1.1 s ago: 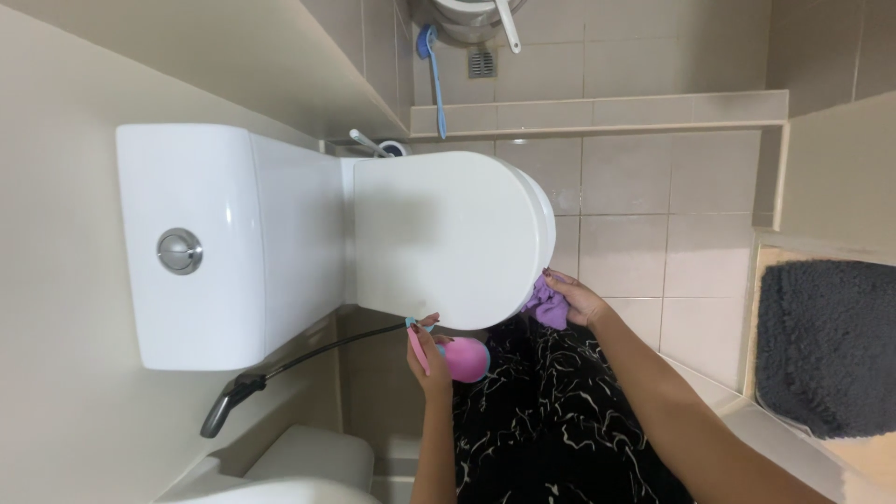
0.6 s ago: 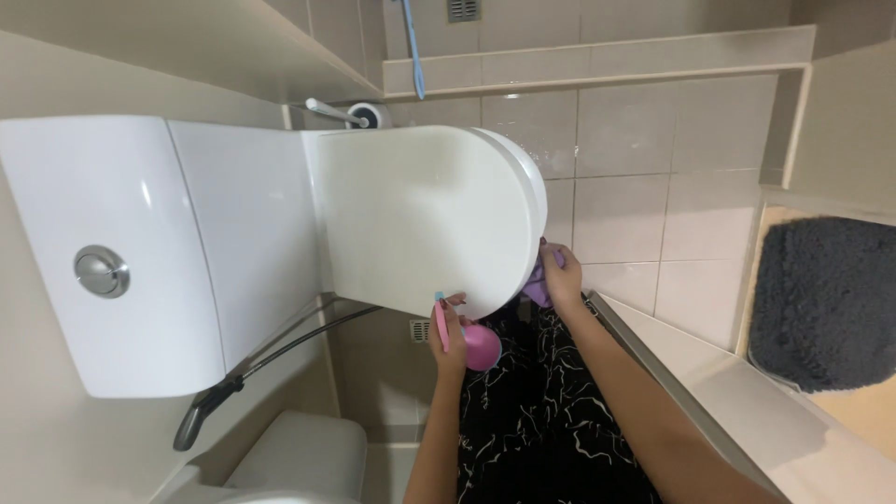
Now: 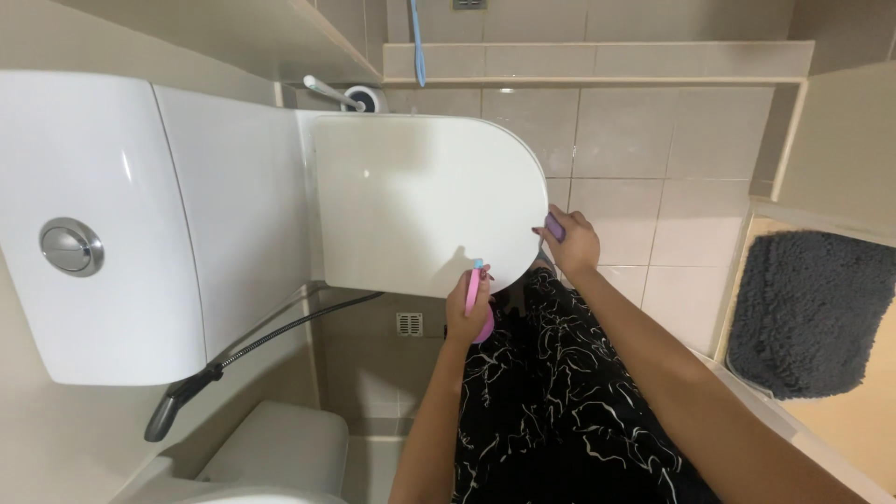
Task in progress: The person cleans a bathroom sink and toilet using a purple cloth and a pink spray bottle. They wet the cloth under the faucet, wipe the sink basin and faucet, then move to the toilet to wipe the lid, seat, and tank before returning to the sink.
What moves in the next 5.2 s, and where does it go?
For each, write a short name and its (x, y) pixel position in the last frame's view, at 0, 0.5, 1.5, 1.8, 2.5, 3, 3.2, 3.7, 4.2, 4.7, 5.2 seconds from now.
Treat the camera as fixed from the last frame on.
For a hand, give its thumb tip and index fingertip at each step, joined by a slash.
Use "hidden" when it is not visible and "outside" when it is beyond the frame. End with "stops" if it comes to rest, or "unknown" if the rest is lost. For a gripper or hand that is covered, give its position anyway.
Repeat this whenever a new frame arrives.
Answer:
pink spray bottle: (479, 311) (467, 306) (422, 331) (355, 404) outside outside outside outside outside stops
purple cloth: (554, 227) (561, 236) (509, 289) (398, 364) outside outside outside outside outside stops
white toilet lid: (427, 204) (435, 183) (398, 217) stops
left hand: (484, 276)/(489, 269) (459, 277)/(464, 266) (357, 358)/(368, 335) outside outside outside outside outside outside outside (602, 406)/(474, 364)
right hand: (537, 232)/(551, 205) (542, 227)/(556, 188) (517, 254)/(487, 254) (419, 372)/(387, 336) outside outside outside outside outside (525, 456)/(532, 413) (641, 316)/(631, 286)

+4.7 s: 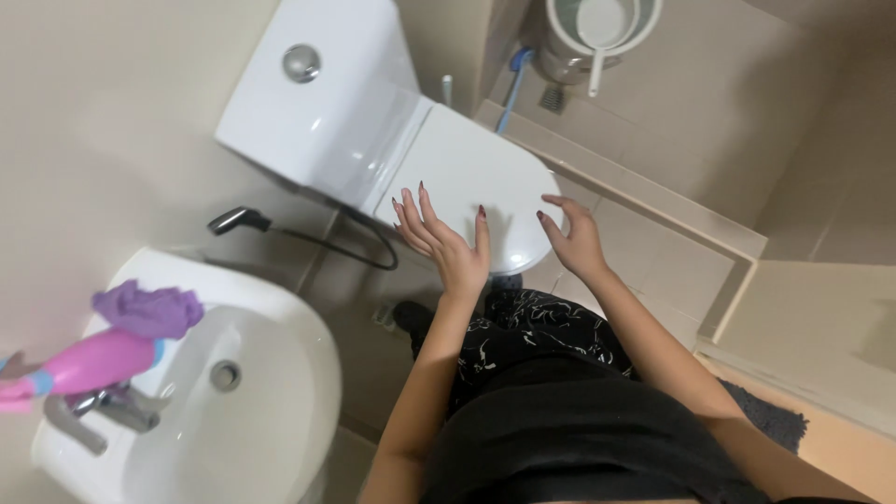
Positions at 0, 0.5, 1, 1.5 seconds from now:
left hand: (482, 213)/(419, 191) (574, 176)/(531, 138) (551, 161)/(519, 128) (536, 206)/(508, 182)
right hand: (540, 216)/(545, 196) (595, 194)/(591, 186) (603, 182)/(596, 177) (621, 183)/(615, 177)

